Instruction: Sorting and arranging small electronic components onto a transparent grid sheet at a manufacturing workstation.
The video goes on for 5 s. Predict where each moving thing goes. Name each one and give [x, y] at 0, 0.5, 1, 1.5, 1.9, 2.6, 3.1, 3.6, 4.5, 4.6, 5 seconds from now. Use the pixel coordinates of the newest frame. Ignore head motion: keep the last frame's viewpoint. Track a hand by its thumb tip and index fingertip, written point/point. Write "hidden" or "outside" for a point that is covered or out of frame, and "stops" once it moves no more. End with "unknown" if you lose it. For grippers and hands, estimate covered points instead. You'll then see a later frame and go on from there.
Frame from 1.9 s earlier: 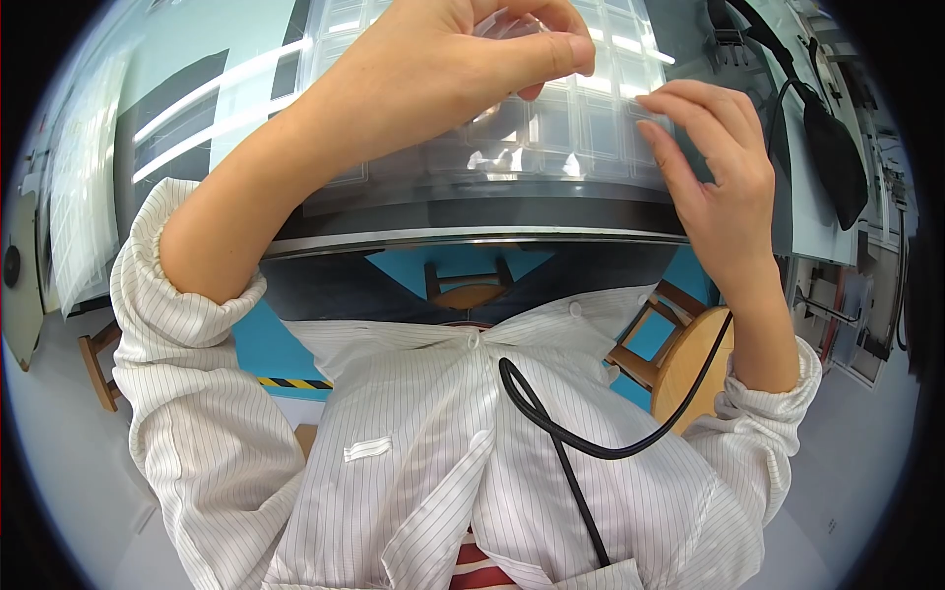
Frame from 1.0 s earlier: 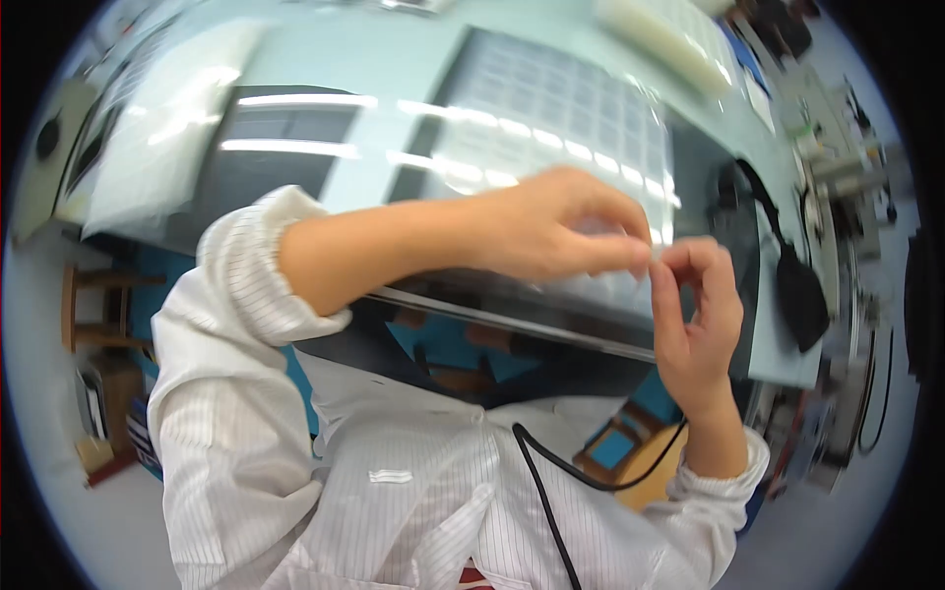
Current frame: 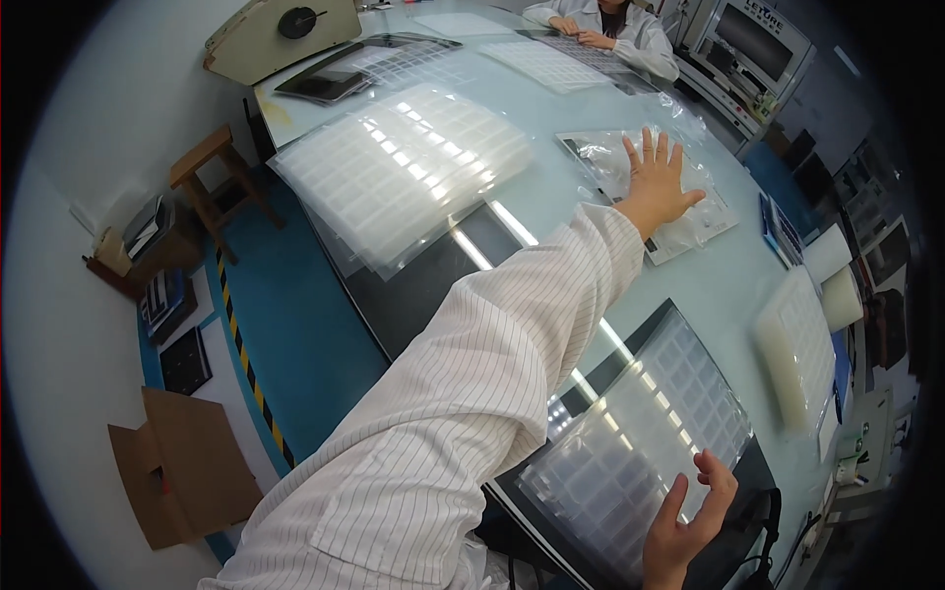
left hand: [701, 194]/[677, 143] [689, 143]/[678, 136] [454, 54]/[453, 54] [491, 82]/[491, 79] [476, 84]/[472, 74] [449, 69]/[444, 64] [438, 71]/[440, 70] [454, 79]/[447, 73] [460, 72]/[456, 69] stops
right hand: [690, 484]/[709, 454] [711, 467]/[731, 451] [724, 450]/[738, 441] [717, 454]/[728, 446] [718, 454]/[729, 447] [719, 458]/[727, 448] [721, 459]/[728, 451] [723, 458]/[730, 450] [720, 456]/[728, 445] [724, 442]/[729, 433] [572, 116]/[576, 104]

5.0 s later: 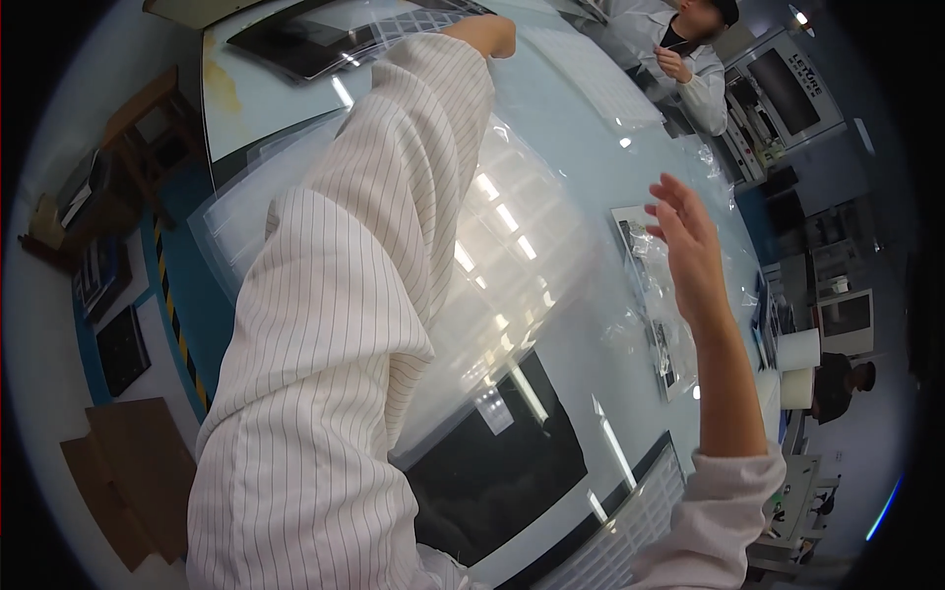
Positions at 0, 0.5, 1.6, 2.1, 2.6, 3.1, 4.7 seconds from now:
partly filled transparent grid sheet: [428, 25] [497, 55] [545, 62] [541, 86] hidden hidden hidden
small clear rectangular piece: hidden hidden hidden hidden hidden [662, 573] [611, 566]
left hand: [497, 48]/[495, 40] [463, 28]/[451, 35] [591, 30]/[592, 21] [533, 3]/[530, 8] [814, 257]/[809, 238] [633, 571]/[642, 578] [617, 570]/[616, 555]
right hand: [659, 204]/[662, 177] [505, 71]/[530, 85] [563, 79]/[571, 27] [661, 185]/[668, 153] [659, 579]/[654, 562] [666, 577]/[650, 564] [621, 589]/[628, 573]

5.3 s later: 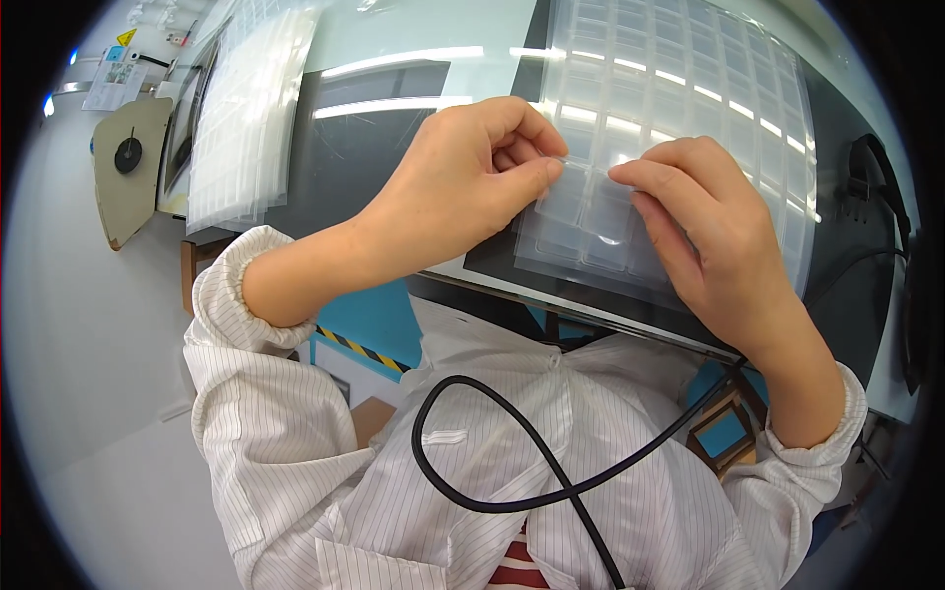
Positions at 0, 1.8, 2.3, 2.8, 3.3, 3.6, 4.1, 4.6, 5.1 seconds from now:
left hand: [555, 170]/[555, 155] [640, 135]/[649, 48] [632, 104]/[620, 13] [508, 225]/[523, 196] [493, 220]/[491, 215] [504, 217]/[506, 211] [492, 178]/[498, 148] [507, 169]/[512, 138] [512, 174]/[506, 142]
right hand: [653, 201]/[631, 176] [783, 85]/[792, 57] [788, 82]/[799, 71] [788, 74]/[797, 87] [783, 70]/[789, 84] [782, 69]/[789, 81] [609, 221]/[611, 200] [575, 243]/[586, 225] [565, 222]/[575, 215]

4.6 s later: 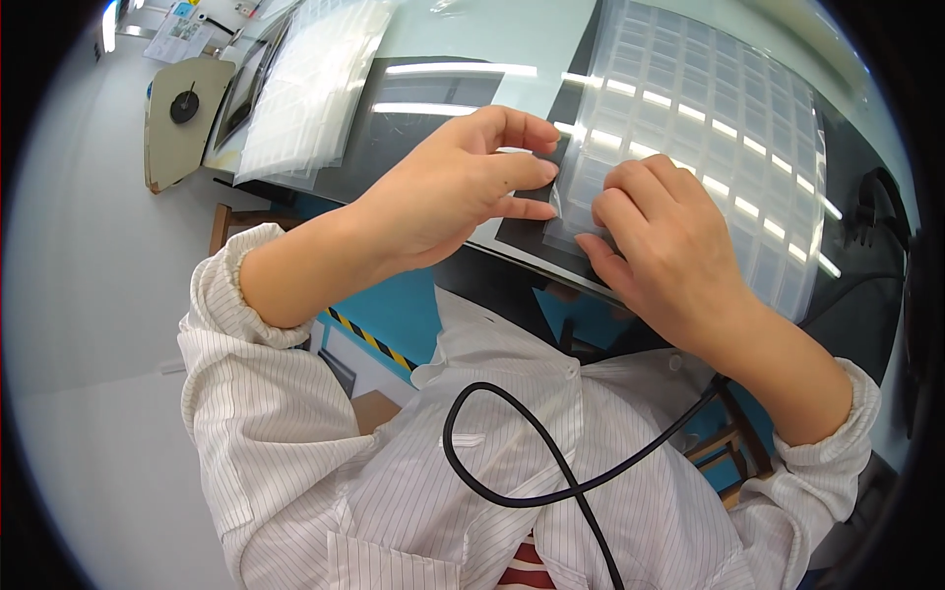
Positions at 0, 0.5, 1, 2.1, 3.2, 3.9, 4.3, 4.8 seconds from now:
transparent grid sheet: [691, 155] [691, 155] [707, 127] [326, 91] [312, 98] [314, 81] stops
left hand: [549, 159]/[556, 138] [553, 163]/[551, 140] [616, 114]/[642, 131] [251, 132]/[256, 119] [241, 163]/[241, 158] [224, 157]/[214, 159] [402, 26]/[415, 13] [745, 80]/[750, 61]
right hand: [602, 240]/[613, 220] [595, 219]/[605, 210] [611, 210]/[600, 186] [654, 209]/[628, 173] [659, 209]/[631, 168] [683, 193]/[665, 148] [812, 104]/[811, 97] [802, 103]/[802, 97]

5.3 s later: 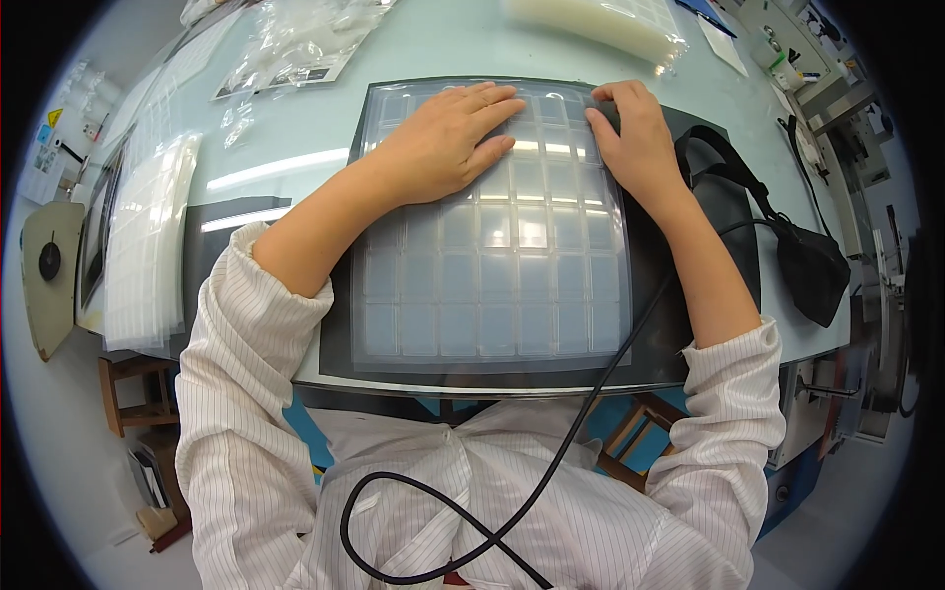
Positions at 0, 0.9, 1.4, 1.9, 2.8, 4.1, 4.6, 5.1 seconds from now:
transparent grid sheet: [492, 218] [494, 220] [490, 208] [496, 207] [461, 257] [438, 271] [437, 274] [426, 276]
left hand: [509, 143]/[516, 104] [439, 83]/[440, 65] [428, 60]/[427, 53] [399, 24]/[417, 18] [394, 117]/[384, 110] [452, 150]/[456, 113] [396, 104]/[417, 109] [423, 117]/[426, 118]
right hand: [594, 110]/[594, 99] [612, 78]/[618, 75] [596, 81]/[595, 70] [599, 79]/[565, 91] [576, 134]/[585, 136] [507, 137]/[501, 125] [483, 129]/[484, 121] [480, 127]/[477, 115]

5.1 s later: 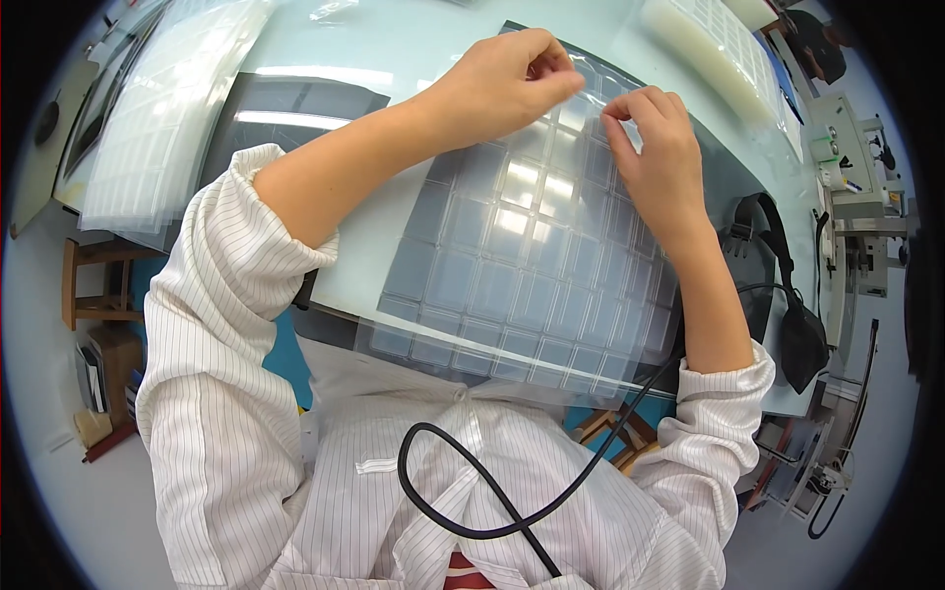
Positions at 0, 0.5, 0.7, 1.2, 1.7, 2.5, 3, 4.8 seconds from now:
transparent grid sheet: [520, 236] [499, 234] [504, 235] [508, 240] [499, 248] [502, 239] [477, 246] [479, 255]
left hand: [576, 83]/[563, 83] [509, 20]/[521, 37] [502, 36]/[522, 41] [516, 43]/[531, 53] [496, 18]/[504, 40] [538, 59]/[525, 61] [456, 2]/[472, 13] [450, 30]/[468, 31]
right hand: [613, 117]/[615, 105] [560, 100]/[557, 84] [558, 100]/[561, 90] [562, 97]/[565, 85] [538, 85]/[538, 75] [549, 71]/[548, 64] [474, 90]/[475, 79] [447, 93]/[446, 84]

